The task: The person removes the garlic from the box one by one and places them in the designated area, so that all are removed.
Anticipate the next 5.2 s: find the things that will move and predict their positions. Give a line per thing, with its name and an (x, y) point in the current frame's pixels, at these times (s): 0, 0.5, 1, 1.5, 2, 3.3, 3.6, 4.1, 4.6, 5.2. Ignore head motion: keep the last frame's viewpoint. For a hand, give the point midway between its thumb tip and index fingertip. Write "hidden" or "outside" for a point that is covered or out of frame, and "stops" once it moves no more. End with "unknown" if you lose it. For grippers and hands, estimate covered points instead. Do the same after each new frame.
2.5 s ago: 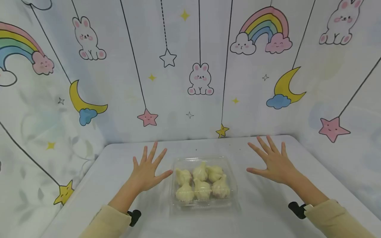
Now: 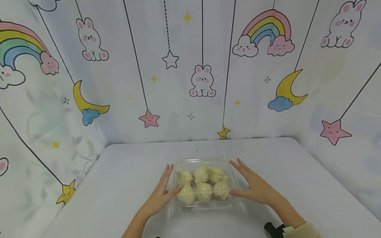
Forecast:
clear plastic hinged box lid: (204, 177) (204, 177) (204, 177) (203, 177) (203, 176) (205, 174) (205, 173) (205, 170) (205, 168) (205, 158)
left hand: (177, 176) (183, 184) (185, 188) (184, 188) (181, 188) (180, 186) (180, 185) (179, 185) (175, 184) (179, 185)
right hand: (232, 177) (229, 183) (228, 186) (226, 187) (226, 185) (228, 180) (227, 178) (227, 175) (229, 170) (229, 152)

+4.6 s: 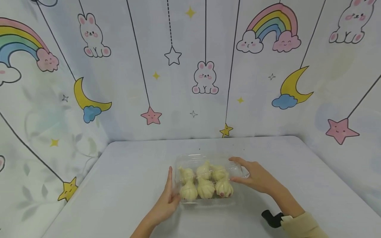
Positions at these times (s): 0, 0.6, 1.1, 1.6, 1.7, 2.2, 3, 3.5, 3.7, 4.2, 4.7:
clear plastic hinged box lid: (208, 167) (208, 157) (207, 149) (204, 143) (204, 142) (203, 137) (204, 139) (204, 146) stops
left hand: (177, 182) (181, 184) (185, 185) stops
right hand: (231, 170) (232, 151) (233, 141) (235, 134) (236, 133) (234, 134) (230, 144) (230, 149) stops

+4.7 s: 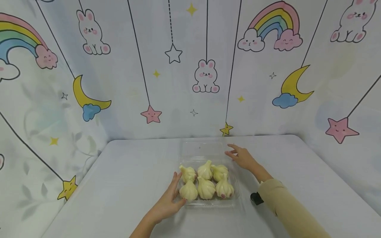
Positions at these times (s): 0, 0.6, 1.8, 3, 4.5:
right hand: (229, 149) (229, 150) (206, 164) (190, 167) (186, 172)

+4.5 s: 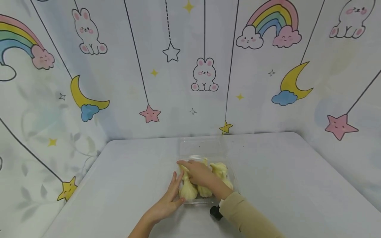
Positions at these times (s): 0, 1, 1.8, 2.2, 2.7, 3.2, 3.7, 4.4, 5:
garlic bulb: (188, 171) (188, 166) (195, 165) (203, 164) (211, 162) (216, 162) (220, 160) (228, 157) (234, 156)
right hand: (185, 171) (186, 166) (195, 164) (203, 163) (212, 162) (217, 162) (222, 160) (232, 157) (238, 154)

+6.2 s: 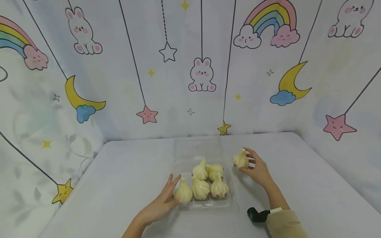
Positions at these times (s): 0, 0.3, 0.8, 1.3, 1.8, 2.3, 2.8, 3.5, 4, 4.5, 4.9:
garlic bulb: (240, 161) (237, 164) (232, 165) (232, 164) (238, 164) stops
right hand: (244, 158) (244, 161) (241, 161) (233, 161) (239, 161) (242, 158) (244, 154) (228, 156) (212, 161) (199, 165) (199, 168)

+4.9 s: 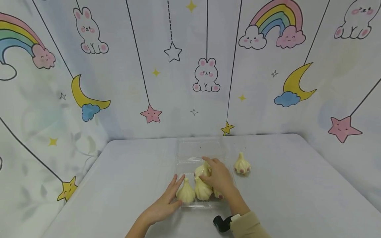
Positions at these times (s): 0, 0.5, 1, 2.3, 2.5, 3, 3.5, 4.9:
garlic bulb: (202, 172) (203, 171) (202, 171) (201, 164) (203, 163) (208, 161) (223, 155) (260, 154)
right hand: (203, 167) (204, 169) (202, 171) (202, 162) (203, 160) (208, 158) (224, 153) (262, 152)

